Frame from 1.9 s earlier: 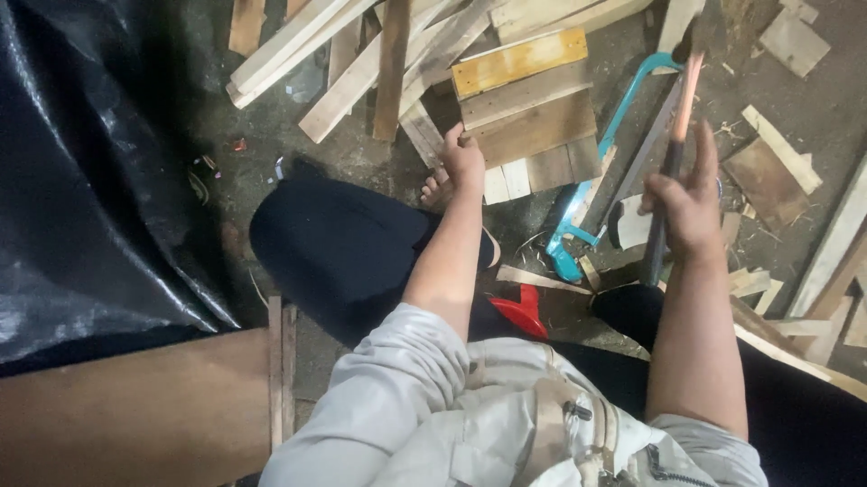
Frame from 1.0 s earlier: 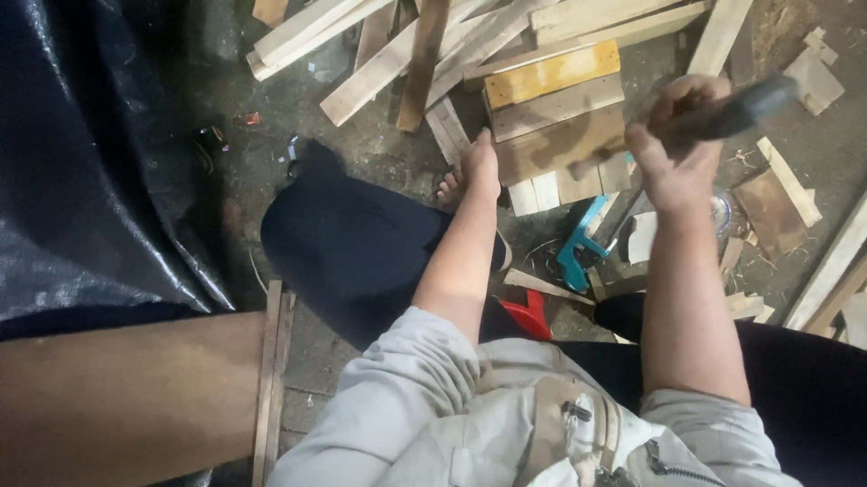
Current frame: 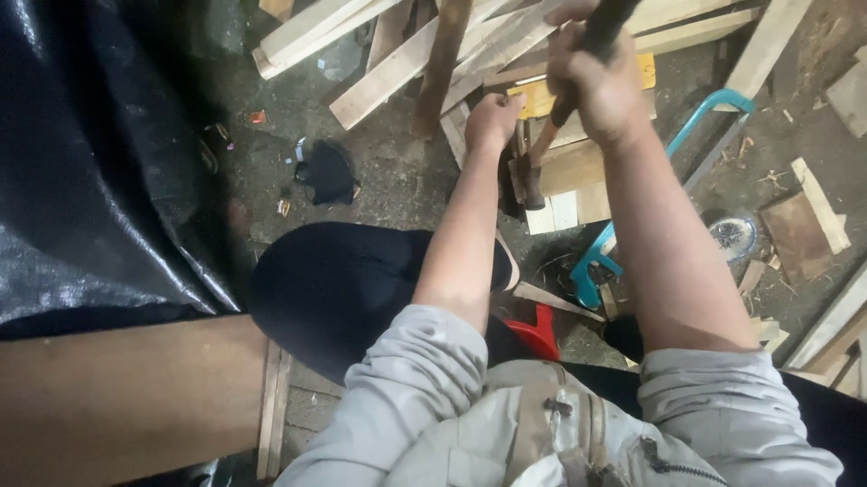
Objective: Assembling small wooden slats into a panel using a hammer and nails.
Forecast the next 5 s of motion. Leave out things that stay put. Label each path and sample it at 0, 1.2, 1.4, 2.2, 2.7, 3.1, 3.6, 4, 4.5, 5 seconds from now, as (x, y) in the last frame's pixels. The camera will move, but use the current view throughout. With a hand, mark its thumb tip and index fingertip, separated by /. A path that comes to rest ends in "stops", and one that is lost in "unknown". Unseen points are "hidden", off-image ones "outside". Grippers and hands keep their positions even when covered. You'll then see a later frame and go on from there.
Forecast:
claw hammer with black grip: (562, 108) (584, 103) (567, 103) (685, 201) (696, 261) (637, 307) (570, 183) (565, 180) (580, 175) (584, 177)
slat panel with yellow strip: (580, 143) (568, 140) (560, 140) (579, 135) (578, 132) (573, 134) (581, 126) (579, 134) stops
left hand: (520, 98)/(506, 106) (501, 136)/(502, 137) (504, 134)/(501, 137) stops
right hand: (564, 63)/(557, 23) (628, 11)/(618, 22) outside/(587, 12) (698, 216)/(714, 189) (722, 248)/(707, 217) (627, 259)/(628, 244) (558, 192)/(570, 186) (554, 185)/(566, 182) (562, 176)/(576, 164) (564, 180)/(575, 167)

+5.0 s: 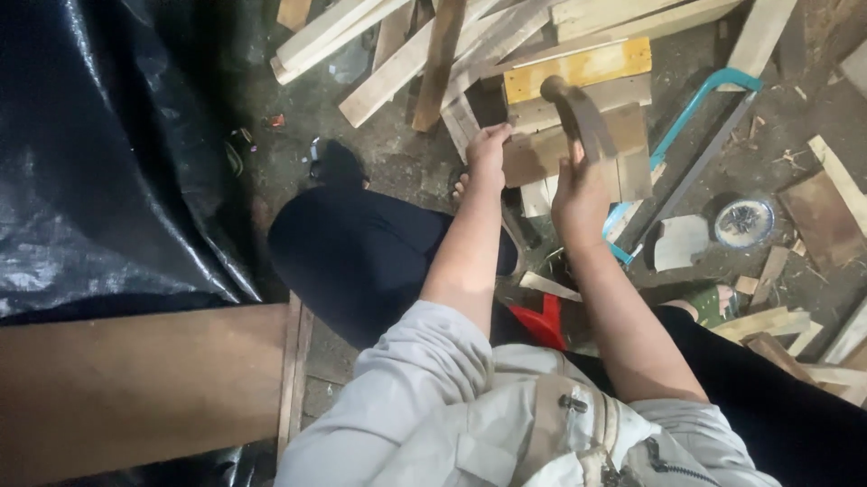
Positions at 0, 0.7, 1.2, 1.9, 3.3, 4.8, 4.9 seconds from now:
claw hammer with black grip: (580, 160) (559, 161) (630, 204) (576, 159) (686, 222) (694, 262) (683, 268)
wide brown wooden slat: (569, 146) (579, 149) (567, 148) (579, 149) (556, 149) (591, 153) (594, 154)
left hand: (508, 125)/(505, 127) (509, 129)/(505, 129) (492, 115)/(491, 125) (507, 81)/(509, 100) (493, 127)/(477, 141) (581, 186)/(573, 135) (577, 185)/(569, 131)
right hand: (561, 164)/(571, 150) (554, 166)/(563, 165) (623, 174)/(633, 176) (560, 172)/(573, 152) (696, 193)/(713, 192) (670, 243)/(681, 220) (659, 245)/(670, 222)

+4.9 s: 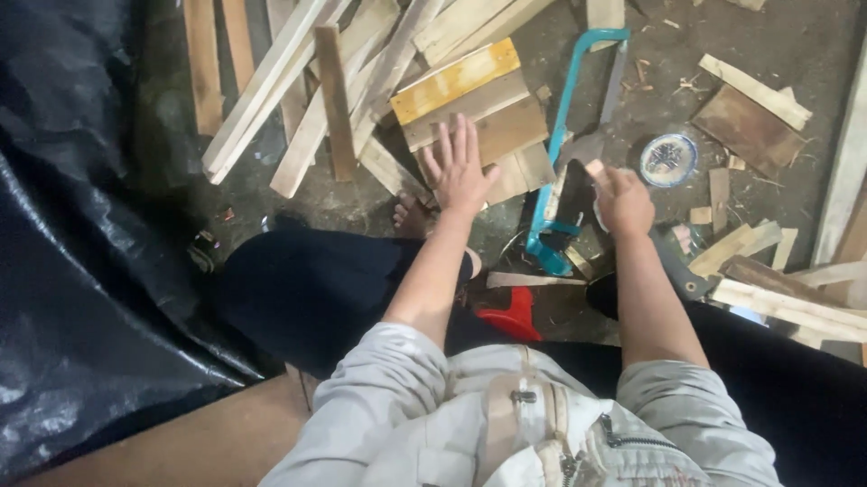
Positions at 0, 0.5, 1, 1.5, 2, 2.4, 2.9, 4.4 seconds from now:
left hand: (499, 168)/(470, 122) (489, 166)/(461, 122) (493, 165)/(460, 123) (493, 164)/(463, 122) (492, 169)/(461, 127) (493, 168)/(462, 126) (497, 167)/(465, 127) (533, 132)/(532, 122)
right hand: (605, 193)/(608, 168) (561, 147)/(581, 119) (531, 143)/(540, 108) (551, 141)/(565, 105) (670, 196)/(669, 193) (654, 196)/(650, 180) (656, 189)/(659, 187) (543, 119)/(543, 119)

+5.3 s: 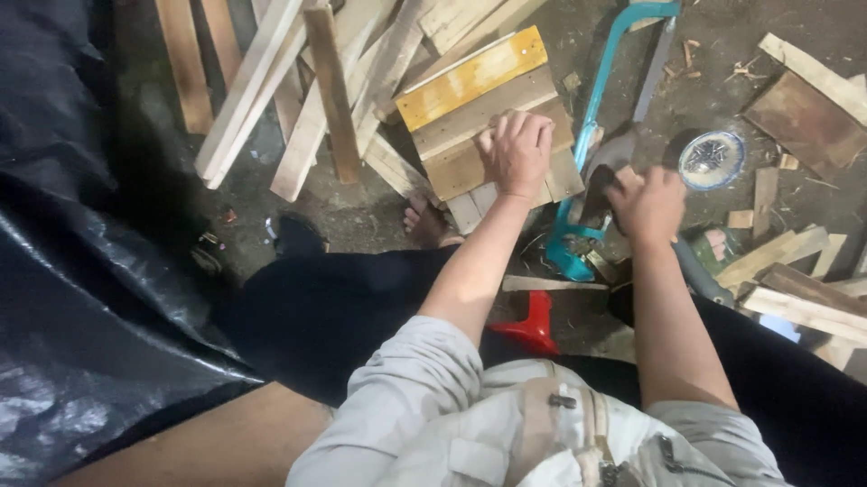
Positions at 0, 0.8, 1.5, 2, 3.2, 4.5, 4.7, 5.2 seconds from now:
claw hammer with black grip: (650, 216) (604, 185) (591, 187) (597, 177) (580, 183) (578, 188) (582, 186) (599, 196)
left hand: (551, 122)/(545, 125) (543, 128)/(539, 133) (545, 131)/(540, 133) (542, 127)/(538, 128) (528, 159)/(504, 112) stops
right hand: (612, 189)/(639, 173) (589, 181)/(602, 172) (579, 187)/(591, 173) (584, 178)/(596, 168) (575, 186)/(586, 175) (568, 187)/(579, 181) (568, 186)/(581, 183) (587, 181)/(598, 176)

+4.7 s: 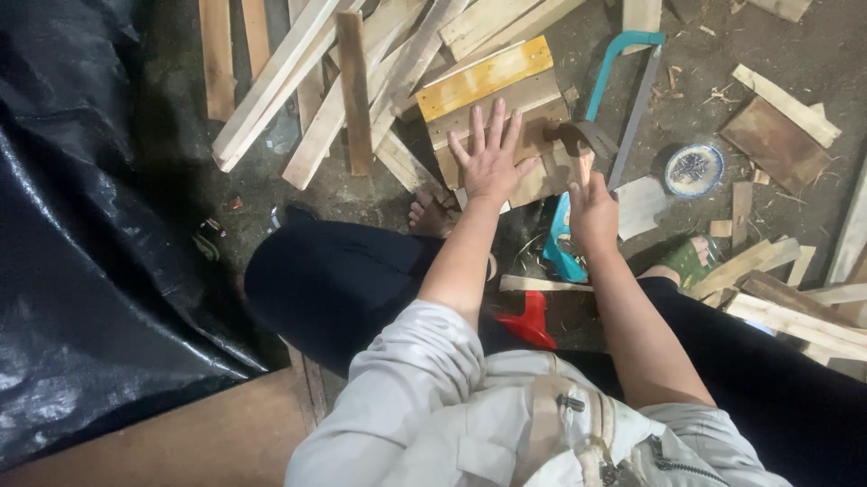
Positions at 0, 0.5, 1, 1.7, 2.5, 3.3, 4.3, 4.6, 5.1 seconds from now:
claw hammer with black grip: (587, 183) (608, 184) (604, 172) (608, 190) (600, 176) (602, 171) (594, 169) (583, 198) (581, 192)
left hand: (535, 160)/(517, 114) (536, 157)/(518, 113) (534, 158)/(516, 112) (562, 124)/(563, 114) (555, 118)/(551, 118) (538, 147)/(511, 101) (533, 154)/(505, 108) stops
right hand: (571, 185)/(583, 184) (593, 175)/(604, 171) (592, 173)/(598, 170) (600, 181)/(603, 180) (588, 176)/(598, 165) (592, 174)/(600, 156) (581, 177)/(591, 175) (571, 194)/(580, 195) (579, 177)/(574, 178)

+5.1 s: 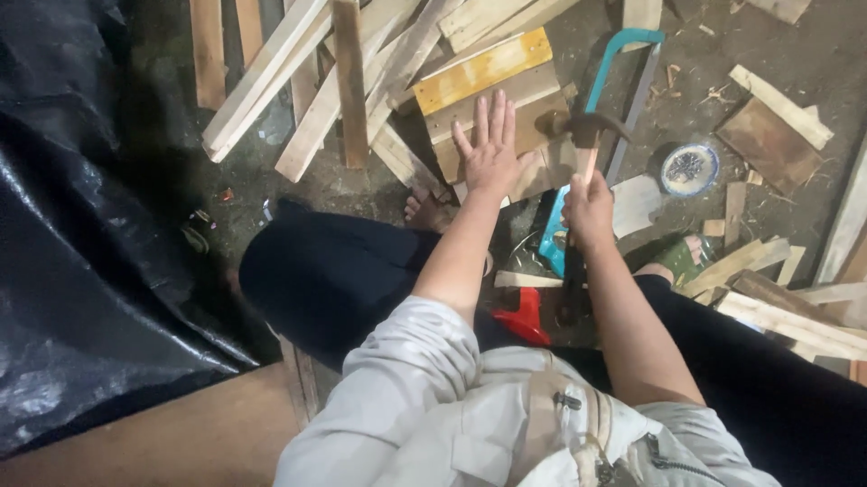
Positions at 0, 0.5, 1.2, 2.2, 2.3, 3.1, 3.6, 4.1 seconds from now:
claw hammer with black grip: (581, 196) (596, 182) (596, 182) (594, 207) (602, 197) (589, 172) (604, 181) (587, 177)
right hand: (580, 181)/(575, 182) (584, 181)/(596, 176) (582, 183)/(592, 181) (593, 185)/(590, 189) (595, 181)/(598, 181) (577, 173)/(588, 167) stops

